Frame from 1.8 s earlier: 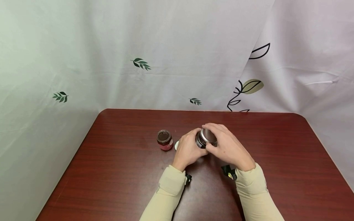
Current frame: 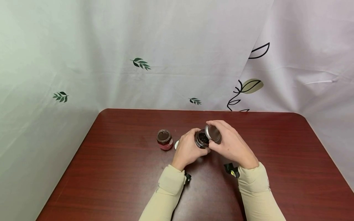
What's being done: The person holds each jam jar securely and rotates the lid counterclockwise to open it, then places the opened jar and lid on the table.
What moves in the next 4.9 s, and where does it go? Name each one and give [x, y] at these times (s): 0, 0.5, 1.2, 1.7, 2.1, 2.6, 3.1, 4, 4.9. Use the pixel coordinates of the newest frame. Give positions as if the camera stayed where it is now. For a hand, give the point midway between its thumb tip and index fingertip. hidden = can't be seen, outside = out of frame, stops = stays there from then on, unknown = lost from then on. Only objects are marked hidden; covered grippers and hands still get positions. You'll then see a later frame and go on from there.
silver jar lid with jam-stained underside: [213, 134] [213, 133] [214, 134] [215, 134] [214, 133] [216, 136] [218, 136] [220, 141] [220, 143]
right hand: [208, 133] [206, 132] [208, 132] [209, 133] [210, 134] [213, 136] [216, 137] [218, 141] [219, 143]

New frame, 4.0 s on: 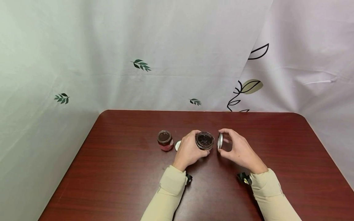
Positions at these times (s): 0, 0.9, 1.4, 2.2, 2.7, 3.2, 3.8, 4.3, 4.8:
silver jar lid with jam-stained underside: [220, 141] [220, 144] [220, 145] [220, 146] stops

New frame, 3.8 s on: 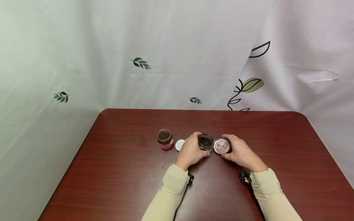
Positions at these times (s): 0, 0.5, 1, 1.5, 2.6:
left hand: [204, 145] [203, 145] [203, 145] [203, 145] [205, 136]

